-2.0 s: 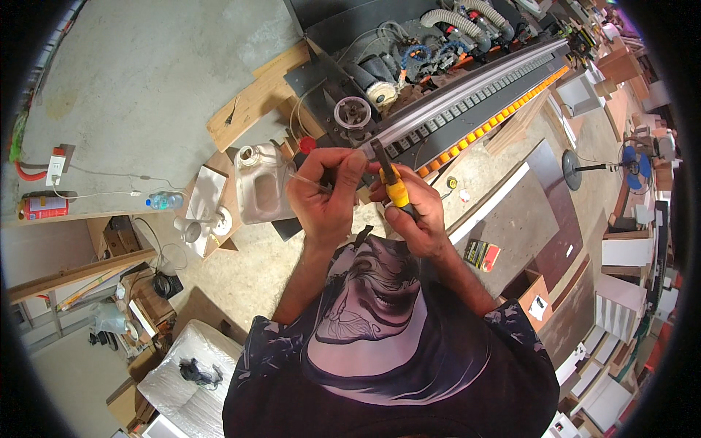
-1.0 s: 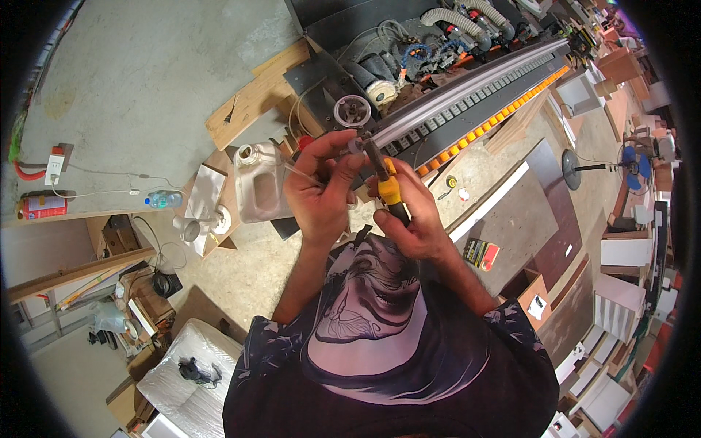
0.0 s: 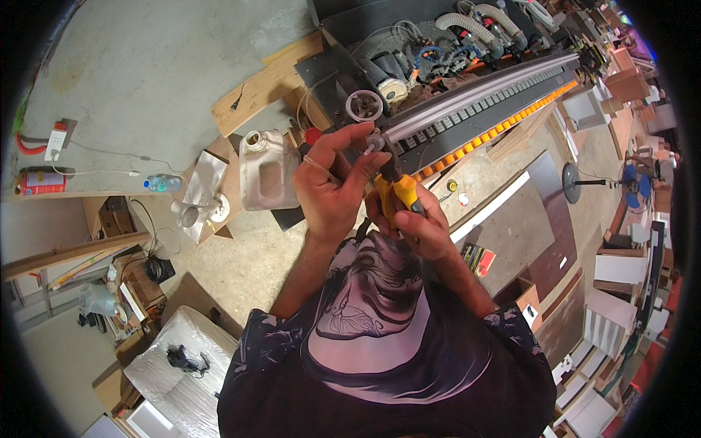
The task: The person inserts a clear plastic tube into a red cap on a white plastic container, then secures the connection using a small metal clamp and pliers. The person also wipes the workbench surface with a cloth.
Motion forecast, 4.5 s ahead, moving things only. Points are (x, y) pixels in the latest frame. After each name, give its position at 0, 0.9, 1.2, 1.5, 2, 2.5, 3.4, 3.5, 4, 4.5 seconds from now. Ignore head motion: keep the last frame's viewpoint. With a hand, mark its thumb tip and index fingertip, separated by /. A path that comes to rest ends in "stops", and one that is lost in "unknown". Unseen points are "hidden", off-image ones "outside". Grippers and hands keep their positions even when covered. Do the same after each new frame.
yellow-handled pliers: (400, 186) (396, 181) (382, 184) (370, 162) (374, 97) (369, 89) (369, 98) (364, 80) (374, 98) (361, 86)
small metal and plastic tube fitting: (375, 142) (369, 140) (354, 145) (343, 135) (345, 99) (333, 91) (340, 107) (325, 83) stops
clear plastic tube: (321, 169) (316, 166) (306, 170) (297, 177) (286, 194) (282, 207) (274, 210) (275, 204) (270, 207) (282, 201)
left hand: (379, 156)/(363, 130) (376, 156)/(361, 130) (356, 159)/(343, 138) (332, 164)/(319, 143) (308, 183)/(307, 169) (295, 189)/(298, 179) (284, 189)/(288, 178) (287, 188)/(291, 177) (284, 191)/(287, 179) (298, 187)/(294, 172)
right hand: (400, 216)/(378, 190) (385, 216)/(386, 184) (374, 215)/(382, 177) (370, 188)/(378, 157) (400, 110)/(387, 85) (395, 97)/(371, 74) (395, 99)/(370, 78) (388, 97)/(368, 71) (388, 95)/(372, 74) (388, 104)/(369, 80)

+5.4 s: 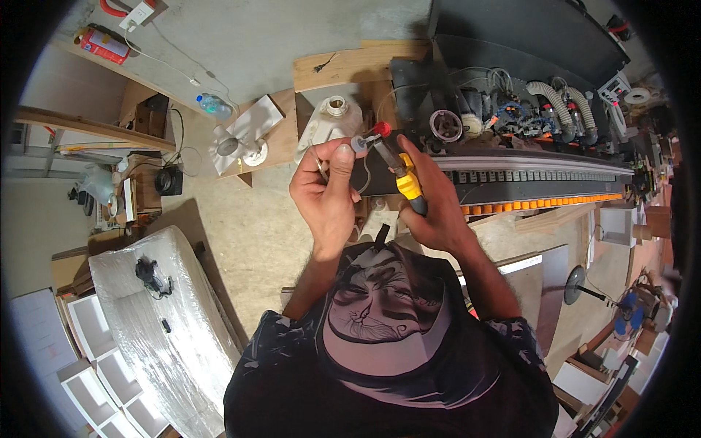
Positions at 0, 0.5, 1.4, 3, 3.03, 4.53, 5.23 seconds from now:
yellow-handled pliers: (404, 178) (413, 176) (465, 102) (466, 104) (456, 118) (420, 173) (420, 169)
small metal and plastic tube fitting: (359, 143) (370, 143) (443, 73) (440, 74) (440, 75) (379, 130) (378, 127)
clear plastic tube: (366, 175) (372, 178) (350, 173) (357, 168) (357, 169) (341, 158) (376, 161)
left hand: (344, 146)/(349, 143) (354, 145)/(359, 147) (333, 146)/(339, 148) (336, 142)/(344, 145) (337, 142)/(344, 144) (368, 142)/(358, 128) (361, 131)/(357, 130)
right hand: (411, 203)/(404, 139) (414, 197)/(408, 142) (467, 128)/(471, 101) (468, 135)/(467, 110) (469, 140)/(467, 115) (418, 202)/(404, 171) (421, 199)/(408, 134)

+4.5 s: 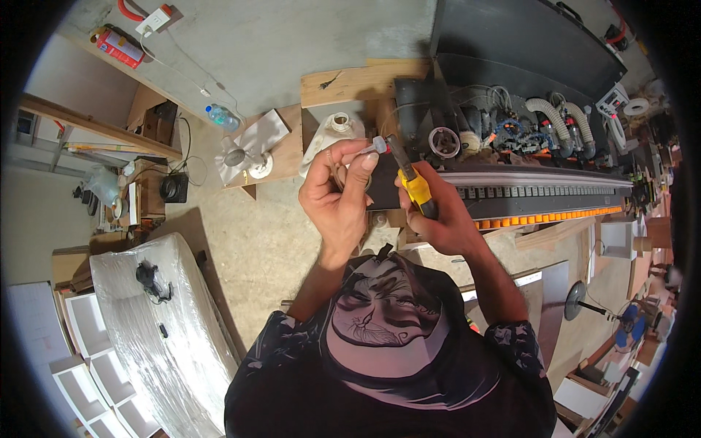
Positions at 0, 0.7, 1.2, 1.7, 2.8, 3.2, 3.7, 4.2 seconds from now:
yellow-handled pliers: (413, 183) (411, 182) (417, 175) (401, 199) (414, 197) stops
small metal and plastic tube fitting: (379, 145) (378, 142) (378, 138) (344, 144) (392, 164) (390, 160) stops
clear plastic tube: (343, 170) (374, 174) (377, 170) (310, 163) (387, 196) (395, 191) stops
thin metal wire: hidden hidden hidden hidden hidden (430, 172) (401, 161) (401, 163)
left hand: (368, 155)/(360, 143) (361, 145)/(358, 145) (357, 142)/(358, 141) (340, 144)/(337, 147) (384, 159)/(391, 154) (376, 157)/(385, 151) (371, 153)/(377, 156) (377, 152)/(379, 155)
right hand: (414, 213)/(402, 184) (417, 211)/(406, 150) (421, 199)/(416, 140) (405, 224)/(403, 188) (442, 205)/(444, 196) (424, 183)/(428, 166) (414, 175)/(414, 167) (412, 172)/(408, 168)

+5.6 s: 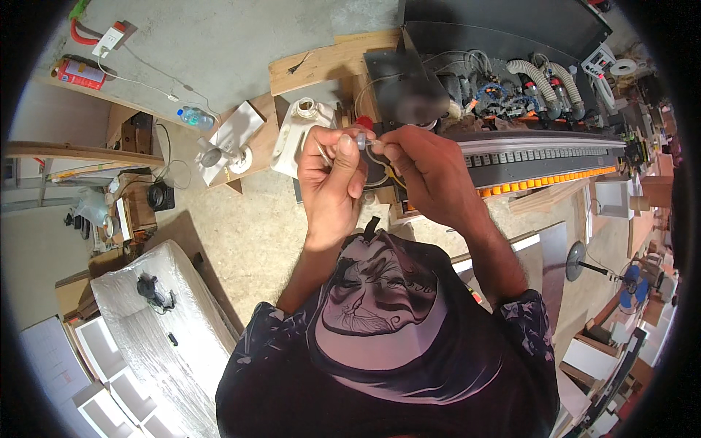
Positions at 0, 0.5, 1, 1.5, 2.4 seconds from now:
small metal and plastic tube fitting: (363, 141) (366, 148) (371, 151) (307, 141) hidden
clear plastic tube: (380, 166) (333, 159) (336, 157) (333, 168) hidden
left hand: (344, 139)/(344, 141) (350, 148)/(350, 149) (358, 150)/(355, 153) (302, 152)/(313, 139) (425, 126)/(431, 125)
right hand: (386, 153)/(389, 149) (387, 158)/(390, 157) (390, 161)/(392, 156) (493, 195)/(485, 201) (484, 248)/(483, 254)

